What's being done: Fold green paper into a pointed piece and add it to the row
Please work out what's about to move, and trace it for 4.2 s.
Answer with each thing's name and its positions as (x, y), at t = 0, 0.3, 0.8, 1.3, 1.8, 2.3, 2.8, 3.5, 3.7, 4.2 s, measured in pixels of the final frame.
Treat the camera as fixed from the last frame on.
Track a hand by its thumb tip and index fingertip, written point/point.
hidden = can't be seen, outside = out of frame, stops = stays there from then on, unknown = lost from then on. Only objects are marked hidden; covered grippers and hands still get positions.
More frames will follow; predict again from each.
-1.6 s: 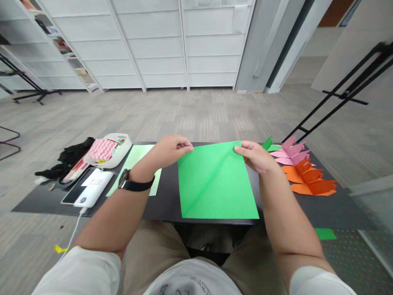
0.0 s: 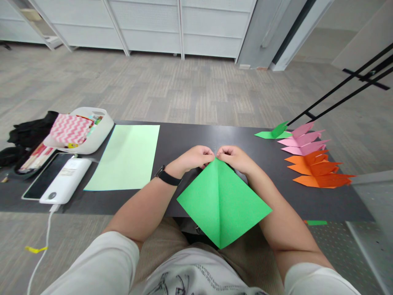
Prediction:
bright green paper sheet: (221, 202) (227, 199) (232, 192) (240, 185) (250, 181) (252, 180) (241, 187) (224, 200) (225, 200) (226, 198)
left hand: (212, 160)/(214, 161) (214, 162)/(214, 162) (214, 163)/(214, 163) (212, 164)/(213, 164) (212, 165)/(213, 165) (208, 167)/(207, 165) (209, 147)/(207, 148) (216, 159)/(215, 159) stops
right hand: (217, 157)/(218, 160) (220, 155)/(222, 157) (229, 148)/(232, 150) (242, 144)/(244, 145) (254, 140)/(256, 142) (259, 139)/(263, 142) (243, 146)/(245, 146) (220, 156)/(222, 158) stops

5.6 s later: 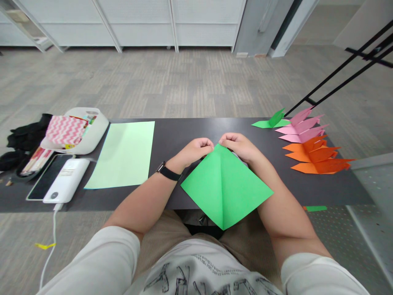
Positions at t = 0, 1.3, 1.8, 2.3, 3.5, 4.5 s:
bright green paper sheet: (225, 187) (240, 171) (248, 166) hidden (243, 169) (234, 164)
left hand: (212, 151)/(212, 151) (209, 151)/(209, 151) (207, 150)/(206, 149) (199, 138)/(198, 139) (208, 151)/(208, 151) (199, 130)/(195, 124)
right hand: (217, 144)/(221, 146) (244, 130)/(249, 132) (257, 126)/(260, 129) unknown

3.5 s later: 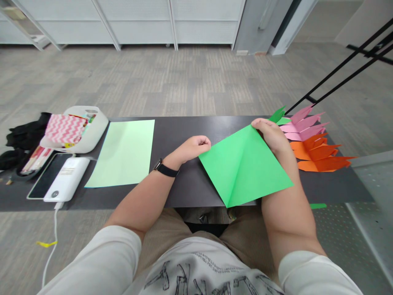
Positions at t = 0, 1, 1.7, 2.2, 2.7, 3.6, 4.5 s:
bright green paper sheet: (244, 167) (234, 162) (205, 162) (206, 165) (206, 165) (201, 159) (202, 162)
left hand: (208, 150)/(208, 150) (199, 128)/(196, 122) (198, 136)/(195, 126) (201, 137)/(199, 126) (200, 135)/(198, 125) (192, 130)/(187, 119) (197, 134)/(193, 121)
right hand: (249, 126)/(253, 129) (251, 124)/(255, 125) (241, 129)/(243, 130) (226, 144)/(229, 144) (229, 146)/(230, 146) (233, 145)/(236, 144) (227, 145)/(229, 145)

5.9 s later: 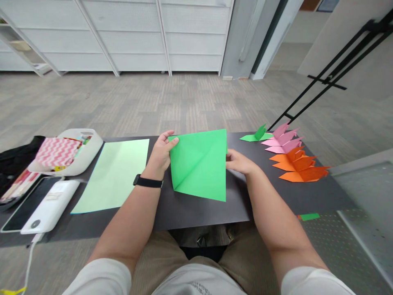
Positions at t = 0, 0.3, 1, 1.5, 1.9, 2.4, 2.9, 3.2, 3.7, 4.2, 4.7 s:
bright green paper sheet: (200, 164) (212, 159) (232, 177) (205, 177) (198, 191) (198, 195) (195, 197) stops
left hand: (179, 139)/(172, 133) (191, 148)/(186, 142) (204, 158)/(205, 159) (183, 163)/(185, 156) (198, 173)/(205, 168) (197, 175)/(201, 174) (198, 173)/(201, 173) (198, 173)/(201, 173) (197, 172)/(199, 170) (197, 173)/(199, 170) (198, 181)/(200, 173)
right hand: (215, 167)/(212, 162) (222, 146)/(221, 146) (227, 144)/(227, 146) (226, 150)/(226, 151) (211, 164)/(215, 166) (214, 158)/(214, 153) (216, 162)/(213, 157) (215, 162)/(213, 157) (218, 162)/(213, 159) (220, 164)/(215, 157) (219, 157)/(216, 151)

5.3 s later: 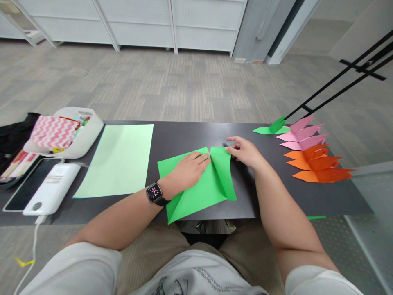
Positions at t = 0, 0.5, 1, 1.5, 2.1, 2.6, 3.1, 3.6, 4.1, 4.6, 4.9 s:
bright green paper sheet: (195, 185) (195, 184) (193, 181) (193, 181) (193, 181) (190, 175) (190, 176) (190, 176) (189, 175) (187, 169) (187, 171)
right hand: (226, 149)/(225, 141) (231, 151)/(231, 141) (225, 142)/(226, 136) (229, 152)/(228, 138) (233, 159)/(230, 144) (229, 146)/(232, 136) (223, 141)/(228, 131) (221, 151)/(225, 130) (234, 160)/(232, 139) (230, 150)/(234, 133) (228, 146)/(232, 134)

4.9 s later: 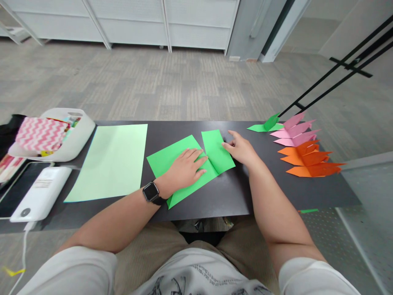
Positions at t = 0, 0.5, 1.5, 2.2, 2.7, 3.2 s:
bright green paper sheet: (182, 170) (182, 169) (179, 164) (177, 163) (181, 161) (181, 161)
green paper strip: hidden hidden hidden (222, 143) (230, 137) (269, 146)
left hand: (205, 171)/(207, 159) (204, 169)/(206, 158) (205, 172)/(208, 161) (204, 170)/(209, 160) (205, 171)/(209, 162) (204, 177)/(210, 170)
right hand: (223, 145)/(227, 132) (228, 152)/(228, 135) (225, 148)/(227, 134) (227, 153)/(229, 137) (239, 150)/(240, 137) (288, 165)/(290, 165)

